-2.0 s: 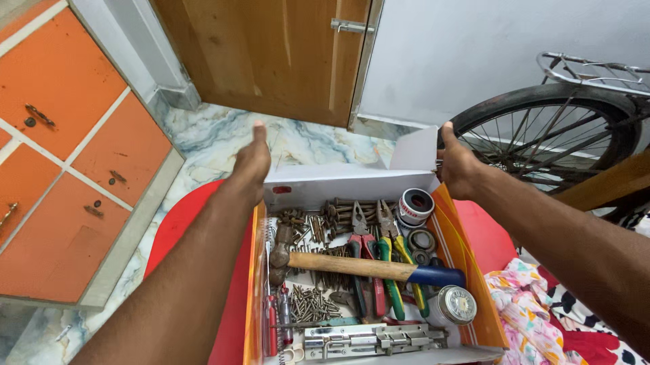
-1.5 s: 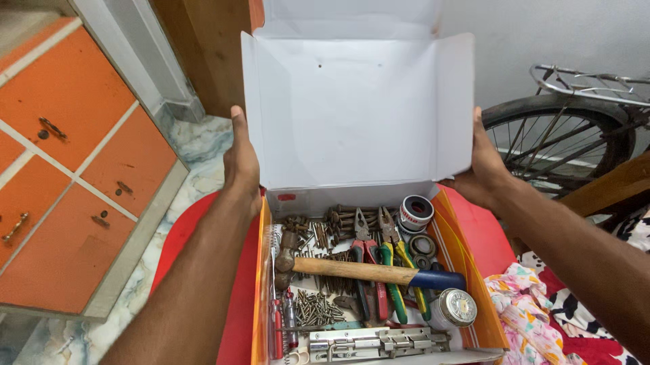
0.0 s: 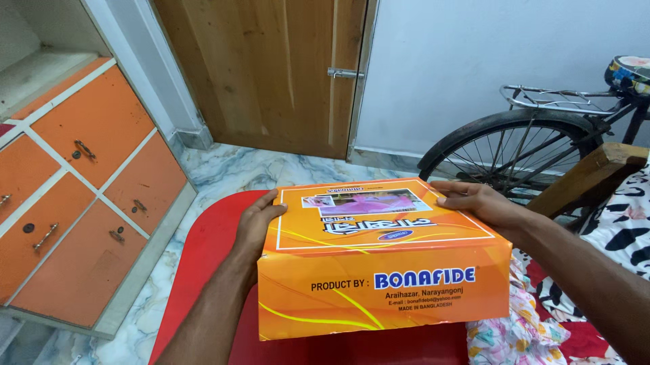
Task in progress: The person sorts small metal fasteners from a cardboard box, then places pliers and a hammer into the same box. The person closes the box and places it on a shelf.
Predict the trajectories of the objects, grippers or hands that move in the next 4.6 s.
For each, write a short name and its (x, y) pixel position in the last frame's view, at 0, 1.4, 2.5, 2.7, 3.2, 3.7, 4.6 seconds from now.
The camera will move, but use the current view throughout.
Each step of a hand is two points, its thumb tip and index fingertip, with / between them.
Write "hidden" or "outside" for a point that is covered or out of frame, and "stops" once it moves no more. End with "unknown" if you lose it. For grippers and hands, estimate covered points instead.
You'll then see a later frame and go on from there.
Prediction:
orange cardboard box: (378, 253) (372, 257) (366, 258) (369, 252) (373, 255) (368, 253) (365, 242)
left hand: (283, 207)/(280, 194) (301, 228)/(298, 211) (306, 239)/(294, 217) (308, 251)/(270, 232) (299, 253)/(270, 243) (313, 269)/(271, 246) (302, 245)/(277, 220)
right hand: (440, 197)/(430, 188) (452, 317)/(416, 240) (419, 330)/(417, 256) (374, 310)/(371, 251) (330, 303)/(326, 251) (330, 304)/(330, 244) (425, 256)/(449, 219)

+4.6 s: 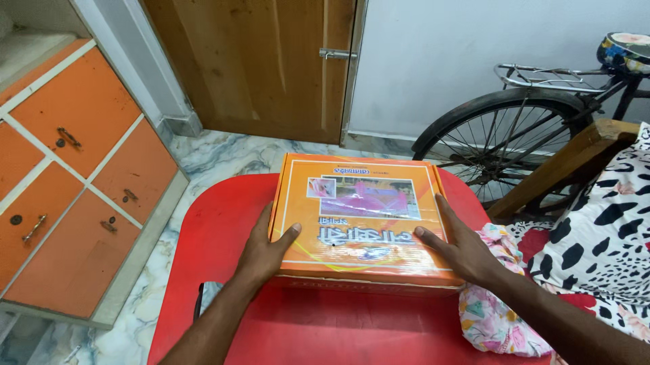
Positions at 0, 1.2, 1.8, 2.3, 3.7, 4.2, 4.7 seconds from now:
orange cardboard box: (361, 221) (363, 207) (308, 130) (189, 99) outside outside outside
left hand: (299, 226)/(272, 203) (271, 191)/(285, 177) (97, 76)/(172, 82) outside unknown
right hand: (420, 233)/(443, 197) (455, 187)/(429, 192) (464, 68)/(418, 86) outside/(324, 7) outside outside outside

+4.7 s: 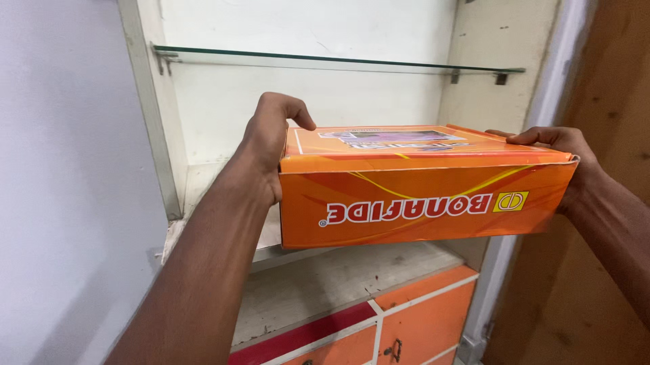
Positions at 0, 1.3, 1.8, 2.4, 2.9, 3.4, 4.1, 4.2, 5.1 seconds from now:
orange cardboard box: (418, 187) (353, 170) (332, 166) (317, 162) (312, 160) (307, 175) stops
left hand: (304, 114)/(310, 136) (273, 141)/(263, 147) (273, 123)/(248, 155) (255, 115)/(235, 144) (250, 114)/(233, 140) (271, 131)/(271, 132) (324, 188)/(367, 165) (325, 192)/(380, 173) outside
right hand: (515, 138)/(480, 137) (414, 135)/(394, 129) (389, 127)/(371, 121) (372, 125)/(356, 119) (369, 123)/(355, 118) (373, 118)/(363, 116) (414, 186)/(401, 173) (437, 195)/(413, 181) outside

